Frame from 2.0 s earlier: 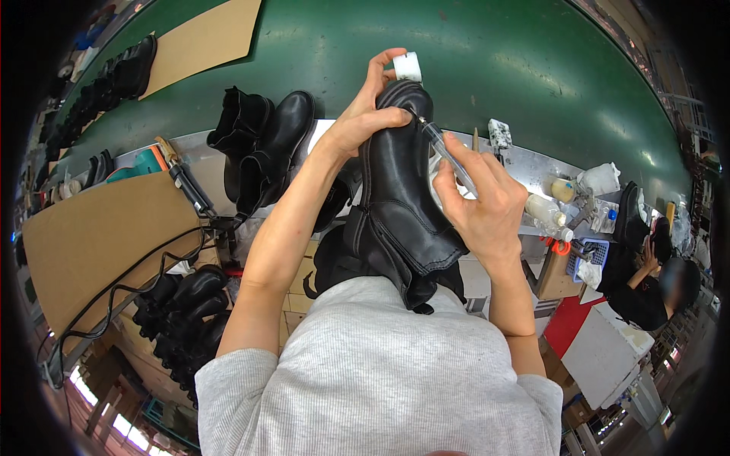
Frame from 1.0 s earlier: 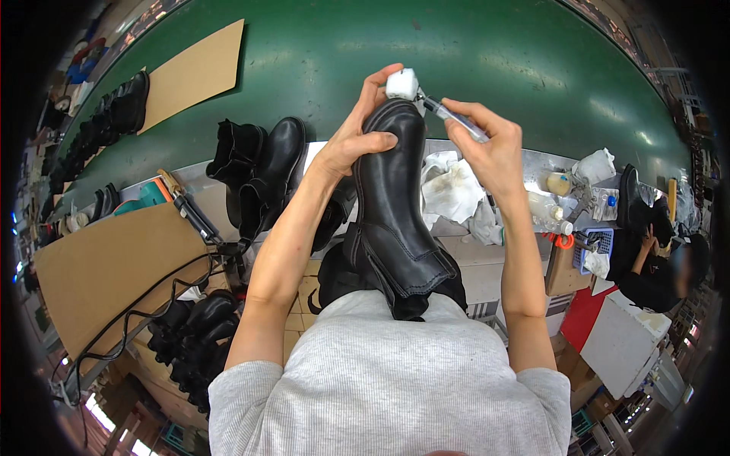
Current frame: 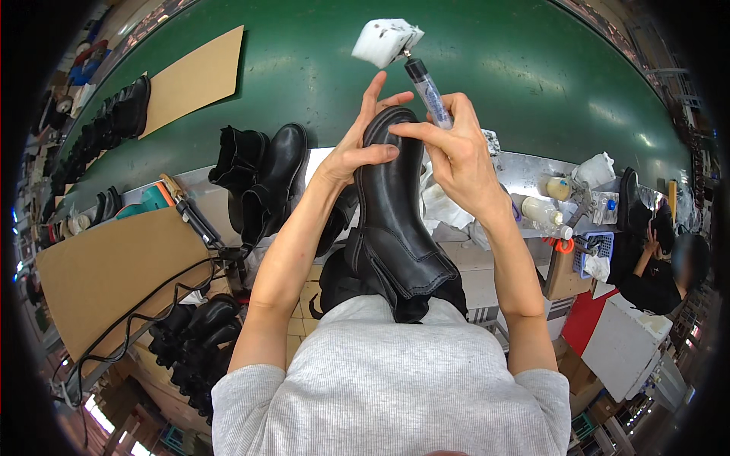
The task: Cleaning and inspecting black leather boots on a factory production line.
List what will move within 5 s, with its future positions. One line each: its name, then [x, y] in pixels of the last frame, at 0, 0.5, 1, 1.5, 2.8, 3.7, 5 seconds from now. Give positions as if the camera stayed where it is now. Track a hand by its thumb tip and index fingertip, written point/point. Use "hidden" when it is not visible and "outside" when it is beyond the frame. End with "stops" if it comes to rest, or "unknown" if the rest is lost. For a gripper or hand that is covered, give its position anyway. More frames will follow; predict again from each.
black leather ankle boot: [395, 217] [396, 217] [394, 214] [389, 210] hidden [230, 170] [227, 196]
syringe applicator: [429, 93] [467, 101] [492, 83] [513, 180] hidden hidden hidden
small white sponge: [387, 42] [466, 32] [506, 30] [522, 158] [534, 160] stops
black leather ankle boot: [338, 220] [338, 220] [338, 220] [338, 220] [172, 190] [191, 210] [202, 206]
left hand: [395, 156]/[384, 74] [392, 157]/[388, 77] [393, 157]/[383, 73] [355, 155]/[365, 71] [182, 215]/[180, 199] [201, 226]/[203, 222] [213, 212]/[208, 211]
right hand: [430, 141]/[403, 130] [429, 147]/[425, 118] [443, 96]/[461, 68] [508, 176]/[515, 167] unknown

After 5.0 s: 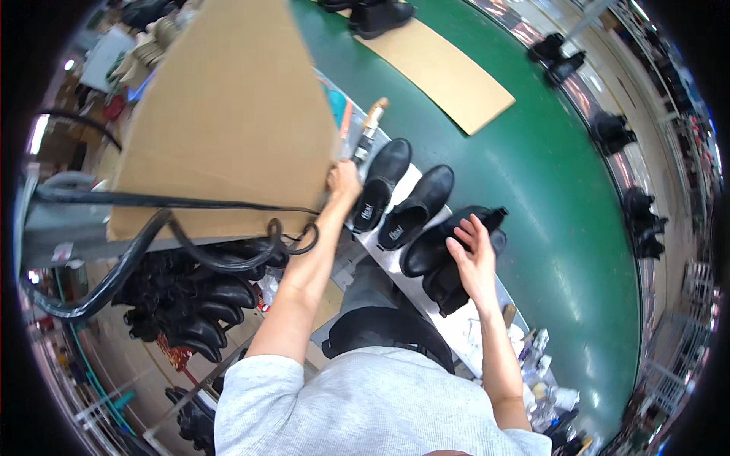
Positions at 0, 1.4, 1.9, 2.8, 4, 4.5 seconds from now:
black leather ankle boot: hidden hidden [282, 423] [473, 296] [498, 279] [517, 292]
black leather ankle boot: hidden hidden [302, 433] [500, 315] [529, 327] [532, 333]
white cleaning cloth: hidden hidden [515, 368] [541, 379] stops
left hand: [350, 176]/[345, 168] [182, 331]/[174, 324] [247, 438]/[223, 424] [458, 281]/[452, 284] [496, 284]/[504, 289] [517, 285]/[508, 281]
right hand: [454, 238]/[470, 218] [459, 319]/[465, 312] [485, 329]/[502, 316] [521, 319]/[513, 315] [541, 343]/[534, 331] [544, 349]/[535, 325]

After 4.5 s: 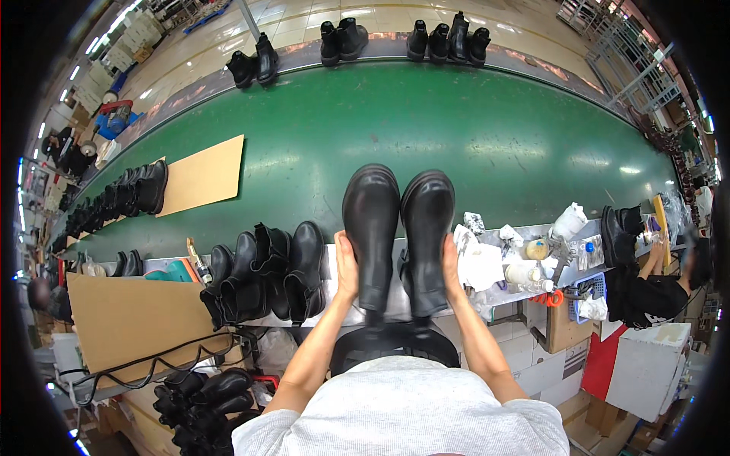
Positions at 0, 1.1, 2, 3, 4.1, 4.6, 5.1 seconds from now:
black leather ankle boot: [371, 234] [392, 244] [367, 194] [369, 219] [367, 212] [364, 226] [378, 230]
black leather ankle boot: [427, 239] [435, 216] [408, 193] [403, 275] stops
white cleaning cloth: [478, 261] [478, 261] [478, 261] [478, 261] [471, 256] [494, 311] [578, 278]
left hand: [342, 237]/[354, 237] [360, 233]/[351, 209] [347, 211]/[354, 221] [360, 280]/[329, 243] [371, 245]/[386, 195] [351, 258]/[385, 216] [363, 261]/[379, 203]
right hand: [451, 236]/[431, 228] [451, 210]/[440, 226] [436, 198]/[421, 211] [370, 248]/[397, 213] [480, 246]/[477, 237] [498, 323]/[497, 324] [591, 248]/[583, 249]

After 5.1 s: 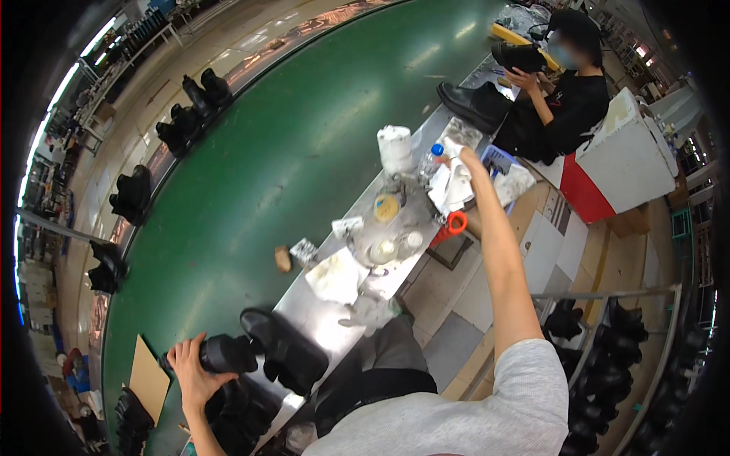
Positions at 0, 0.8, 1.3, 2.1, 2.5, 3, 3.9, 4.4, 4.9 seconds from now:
black leather ankle boot: [219, 355] [221, 351] [213, 355] [220, 348] [218, 346] [213, 349] [210, 364] [240, 374] [264, 366]
white cleaning cloth: [452, 182] [446, 172] [423, 191] [258, 362] [253, 353] [275, 346] [334, 274] [332, 257] [332, 257]
clear bottle with blue cap: [431, 160] [462, 123] [450, 137] [431, 158] stops
left hand: [235, 379]/[201, 338] [241, 374]/[201, 338] [236, 371]/[204, 338] [239, 371]/[207, 337] [239, 370]/[207, 336] [228, 373]/[198, 335] [223, 390]/[202, 355] [298, 434]/[302, 428] [249, 347]/[230, 338]
right hand: [443, 140]/[438, 148] [448, 165]/[452, 142] [419, 154]/[409, 153] [244, 332]/[228, 327] [243, 329]/[225, 327] [250, 319]/[250, 319] [328, 247]/[320, 238] [287, 324]/[304, 312] [271, 325]/[268, 295]

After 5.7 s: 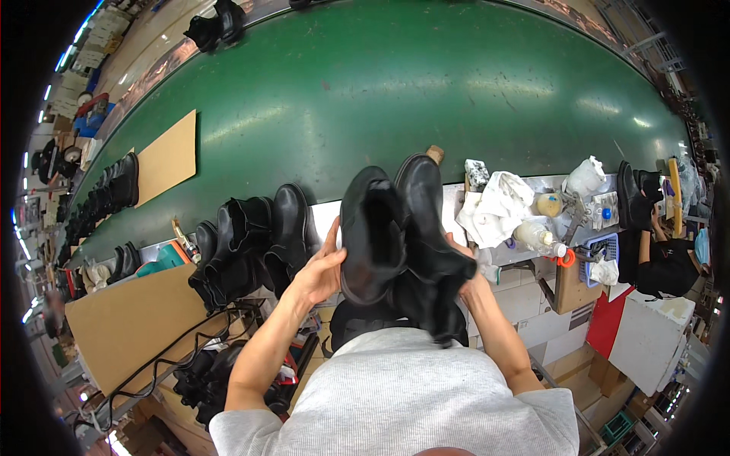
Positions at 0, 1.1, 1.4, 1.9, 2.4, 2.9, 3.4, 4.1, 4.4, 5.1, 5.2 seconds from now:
black leather ankle boot: [372, 236] [354, 128] [356, 140] [376, 232] stops
black leather ankle boot: [431, 239] [401, 126] [401, 137] [415, 177] [374, 108] [428, 92] [479, 128] [462, 131] [471, 125] [440, 106] [440, 108]
spray gun with white cup: [583, 189] [583, 189] [583, 189] [583, 189] [583, 189] [555, 182] [596, 195] [585, 167] [585, 168] [560, 169] [562, 165]
left hand: [343, 251]/[347, 218] [329, 145]/[343, 155] [332, 156]/[347, 165] [346, 240]/[320, 193] [311, 93]/[302, 70] [436, 24]/[418, 38] [501, 65]/[470, 89] [492, 70]/[463, 85] [498, 78]/[470, 93] [414, 83]/[433, 64] [412, 86]/[431, 66]
right hand: [450, 227]/[428, 219] [429, 129]/[412, 144] [430, 139]/[414, 150] [437, 175]/[423, 181] [570, 214]/[591, 212] [545, 210]/[546, 204] [580, 261]/[581, 234] [561, 225]/[569, 198] [561, 224]/[565, 199] [542, 237]/[536, 237] [543, 232]/[538, 232]

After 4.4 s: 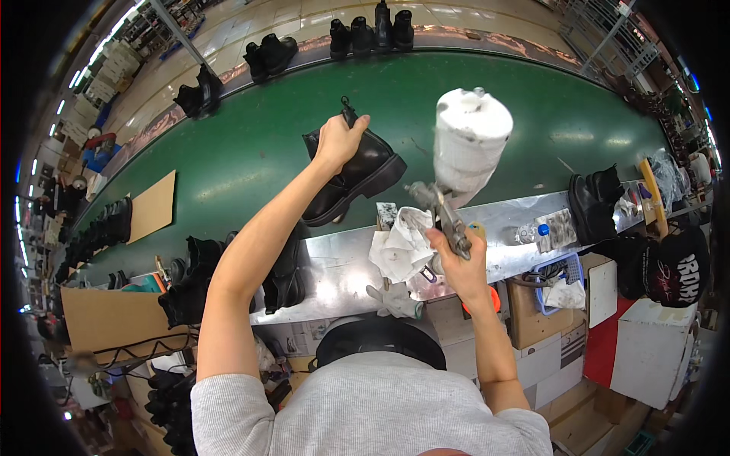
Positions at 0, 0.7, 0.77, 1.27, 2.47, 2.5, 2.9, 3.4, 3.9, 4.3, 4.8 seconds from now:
black leather ankle boot: [284, 276] [284, 276] [284, 276] [284, 276] [269, 206] [270, 205] [259, 194] [245, 231] [286, 271] stops
black leather ankle boot: [356, 169] [330, 158] [330, 160] [332, 221] [329, 257] [329, 257] [329, 257] [329, 257] [329, 257] [329, 257] [329, 266]
spray gun with white cup: [461, 177] [419, 183] [424, 179] [438, 199] [315, 216] [316, 212] [335, 194] [369, 209] [518, 202] [515, 204] [504, 193]
left hand: [369, 122]/[348, 141] [296, 143]/[312, 125] [294, 146]/[311, 127] [333, 256]/[327, 239] [247, 156]/[239, 163] [246, 155]/[239, 163] [230, 173]/[227, 185] [217, 236]/[213, 241] [289, 325]/[286, 314] [264, 242]/[260, 242] [337, 270]/[318, 217]
right hand: [427, 235]/[438, 212] [399, 249]/[402, 253] [401, 245]/[406, 248] [421, 253]/[421, 247] [317, 288]/[322, 252] [314, 287]/[319, 251] [320, 266]/[326, 257] [358, 276]/[365, 262] [507, 225]/[507, 226] [508, 229]/[509, 231] [334, 209]/[326, 198]

